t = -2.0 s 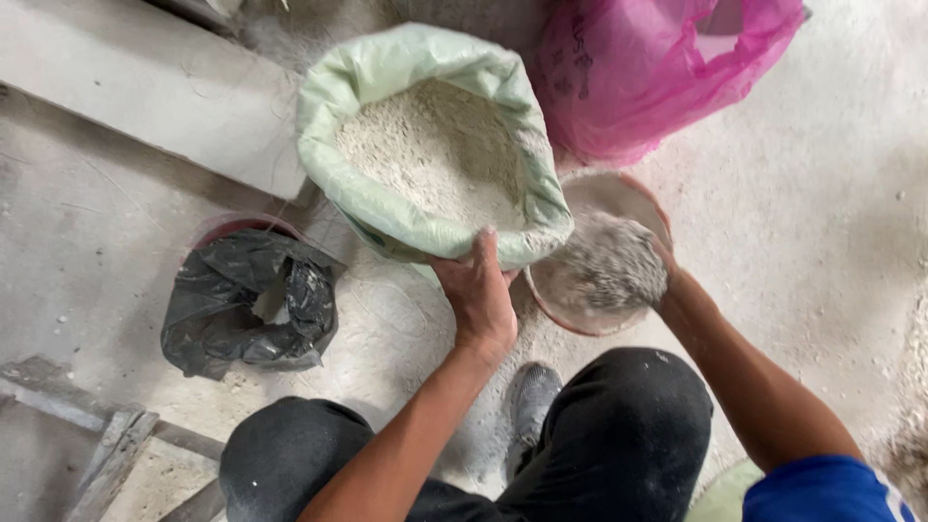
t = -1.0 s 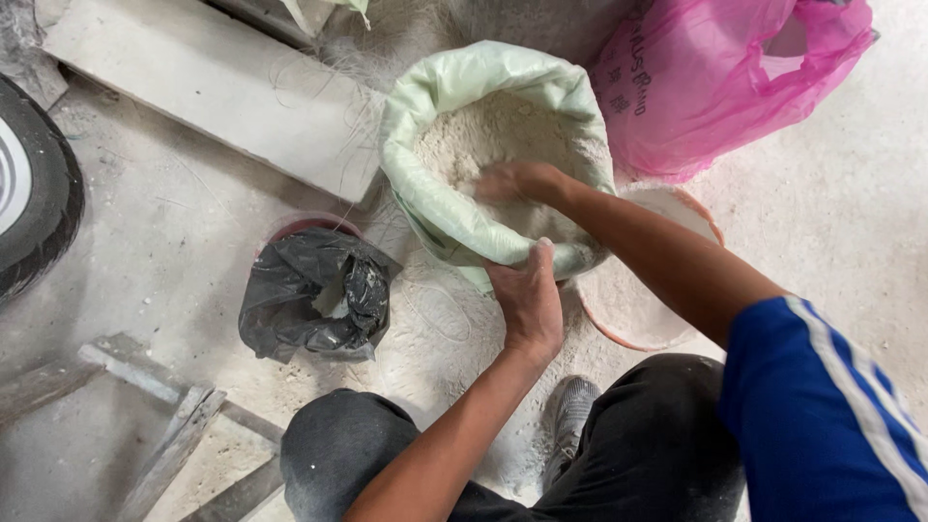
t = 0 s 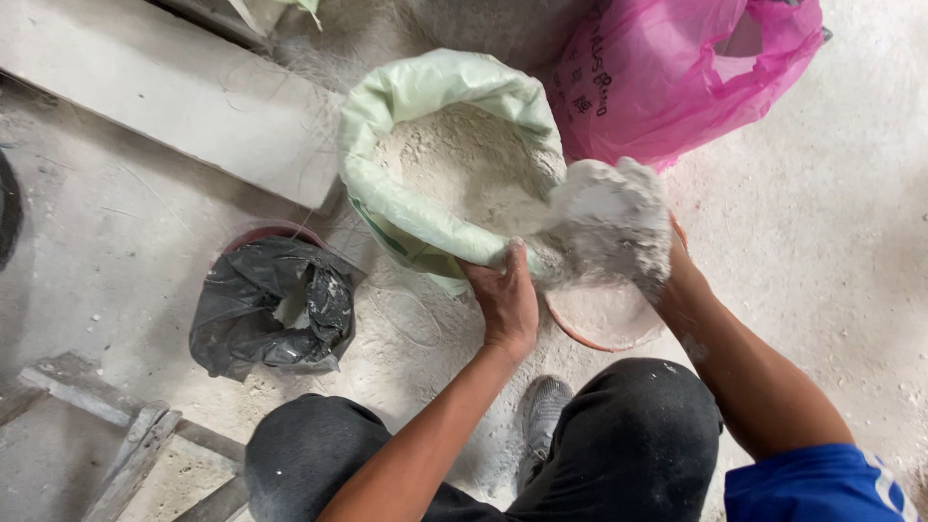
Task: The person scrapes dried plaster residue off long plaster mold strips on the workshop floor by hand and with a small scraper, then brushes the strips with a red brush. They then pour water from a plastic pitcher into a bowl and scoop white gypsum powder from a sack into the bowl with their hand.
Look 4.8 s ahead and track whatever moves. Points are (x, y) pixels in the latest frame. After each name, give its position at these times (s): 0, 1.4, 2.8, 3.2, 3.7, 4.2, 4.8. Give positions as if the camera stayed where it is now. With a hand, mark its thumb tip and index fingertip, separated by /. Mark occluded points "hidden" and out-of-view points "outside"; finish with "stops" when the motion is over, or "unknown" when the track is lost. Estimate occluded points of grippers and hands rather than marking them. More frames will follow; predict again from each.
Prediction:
left hand: (517, 242)/(472, 232) (536, 257)/(470, 242) (526, 260)/(467, 250) (503, 253)/(461, 242) (524, 259)/(479, 239) (535, 259)/(475, 240) (527, 265)/(476, 251)
right hand: (628, 175)/(582, 176) (475, 207)/(474, 208) (605, 251)/(594, 251) (595, 171)/(586, 166) (450, 210)/(441, 198) (506, 185)/(480, 188) (627, 226)/(603, 216)

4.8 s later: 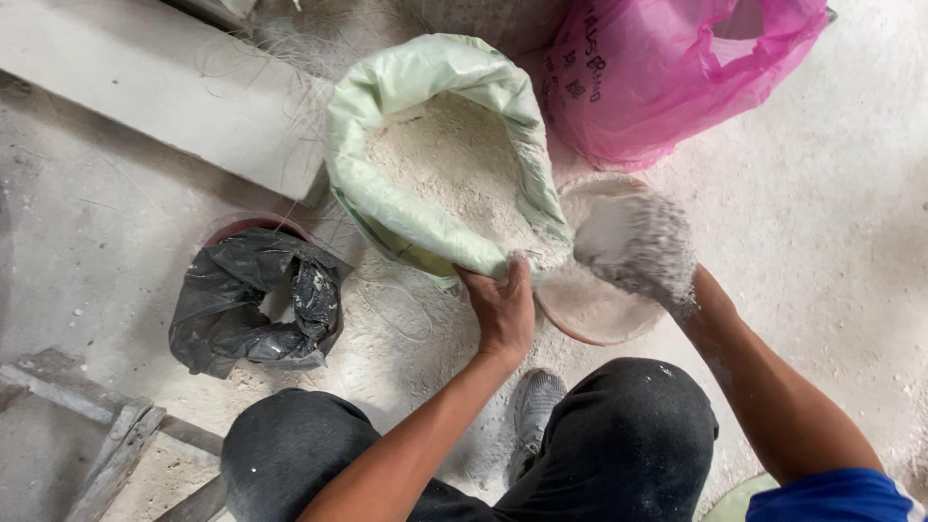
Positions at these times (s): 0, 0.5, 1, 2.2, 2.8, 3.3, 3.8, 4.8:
left hand: (519, 257)/(467, 242) (491, 233)/(466, 228) (508, 247)/(481, 235) (524, 264)/(476, 245) (510, 260)/(476, 248) (485, 240)/(458, 221) (497, 252)/(482, 232) (508, 261)/(474, 242)
right hand: (624, 215)/(600, 205) (608, 244)/(600, 234) (433, 146)/(443, 143) (556, 166)/(535, 177) (613, 237)/(597, 237) (635, 242)/(629, 237) (543, 137)/(558, 132) (477, 188)/(466, 206)

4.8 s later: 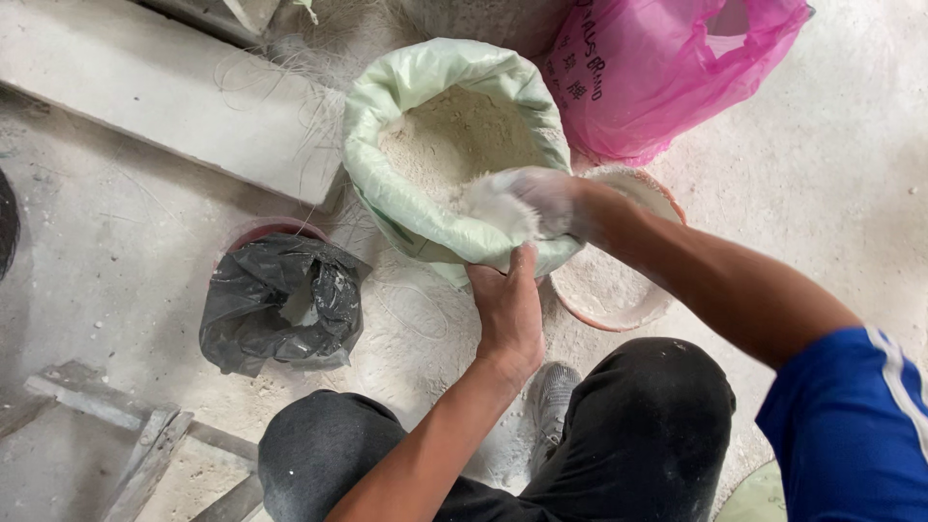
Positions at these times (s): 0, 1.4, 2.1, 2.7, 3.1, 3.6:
left hand: (527, 246)/(491, 233) (465, 210)/(434, 214) (424, 195)/(333, 181) (468, 188)/(411, 146) (525, 207)/(495, 163) (496, 212)/(485, 182)
right hand: (489, 184)/(478, 203) (459, 224)/(447, 227) (614, 227)/(589, 226) (578, 283)/(570, 275) (293, 312)/(289, 307) (281, 316)/(287, 319)

